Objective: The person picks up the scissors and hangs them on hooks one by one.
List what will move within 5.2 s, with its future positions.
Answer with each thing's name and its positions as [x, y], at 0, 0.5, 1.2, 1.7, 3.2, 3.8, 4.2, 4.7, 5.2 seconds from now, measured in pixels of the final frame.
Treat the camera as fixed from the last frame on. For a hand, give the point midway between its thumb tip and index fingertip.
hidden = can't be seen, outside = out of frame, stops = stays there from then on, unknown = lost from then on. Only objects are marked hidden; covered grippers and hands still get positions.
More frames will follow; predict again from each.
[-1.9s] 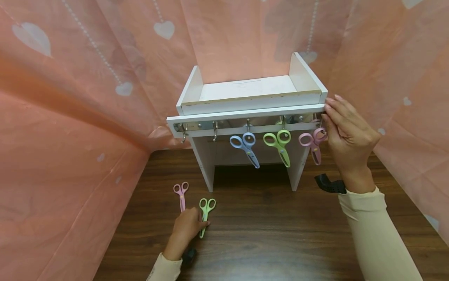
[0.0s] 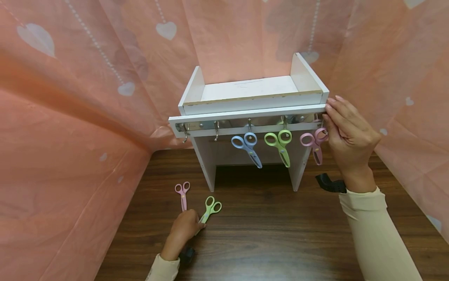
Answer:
light green scissors: [208, 212] [207, 212] [206, 211] [208, 207] [211, 188] [209, 184] [209, 180] [209, 178] [208, 175]
left hand: [206, 228] [206, 226] [205, 225] [209, 220] [214, 201] [213, 197] [214, 192] [214, 191] [214, 188]

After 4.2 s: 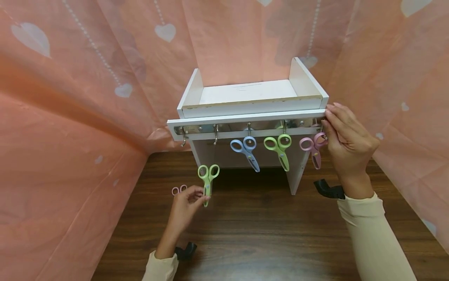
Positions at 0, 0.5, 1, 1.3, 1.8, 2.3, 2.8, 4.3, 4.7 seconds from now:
light green scissors: [208, 183] [207, 181] [206, 178] [205, 177] [205, 173] [205, 170] [205, 166] [209, 160] [210, 159]
left hand: [212, 196] [213, 195] [212, 191] [213, 190] [213, 186] [213, 184] [212, 179] [216, 174] [217, 174]

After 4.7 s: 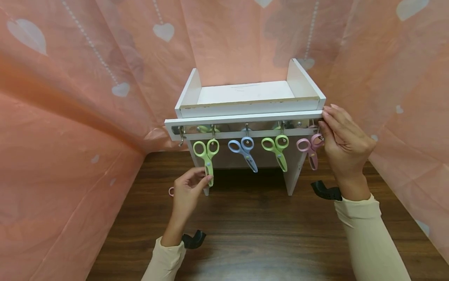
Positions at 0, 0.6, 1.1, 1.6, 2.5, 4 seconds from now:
left hand: [215, 174] [217, 174] [219, 173] [220, 173] [218, 175] [207, 192]

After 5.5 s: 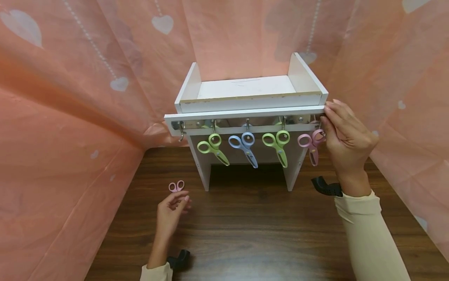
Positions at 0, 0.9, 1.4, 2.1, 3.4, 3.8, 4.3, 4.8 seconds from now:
left hand: [192, 195] [184, 194] [181, 195] [180, 195] [183, 205] stops

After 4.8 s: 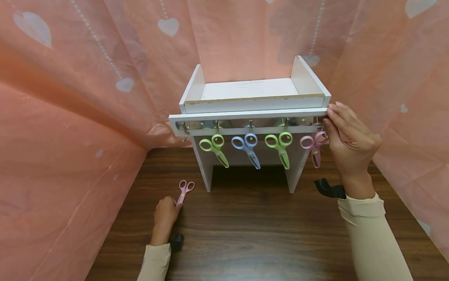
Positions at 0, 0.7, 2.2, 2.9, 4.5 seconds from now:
pink scissors: [183, 194] [185, 192] [183, 184] [182, 180] [177, 172]
left hand: [184, 206] [185, 207] [187, 197] [188, 194] [186, 187]

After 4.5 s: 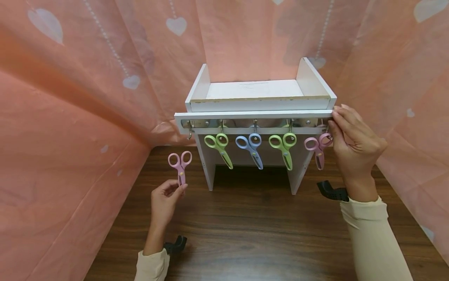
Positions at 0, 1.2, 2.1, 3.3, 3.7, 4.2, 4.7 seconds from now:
pink scissors: [181, 170] [179, 162] [180, 157] [186, 154] [188, 151] [190, 150] [193, 150]
left hand: [189, 185] [189, 178] [191, 173] [196, 169] [199, 168] [203, 167] [205, 167]

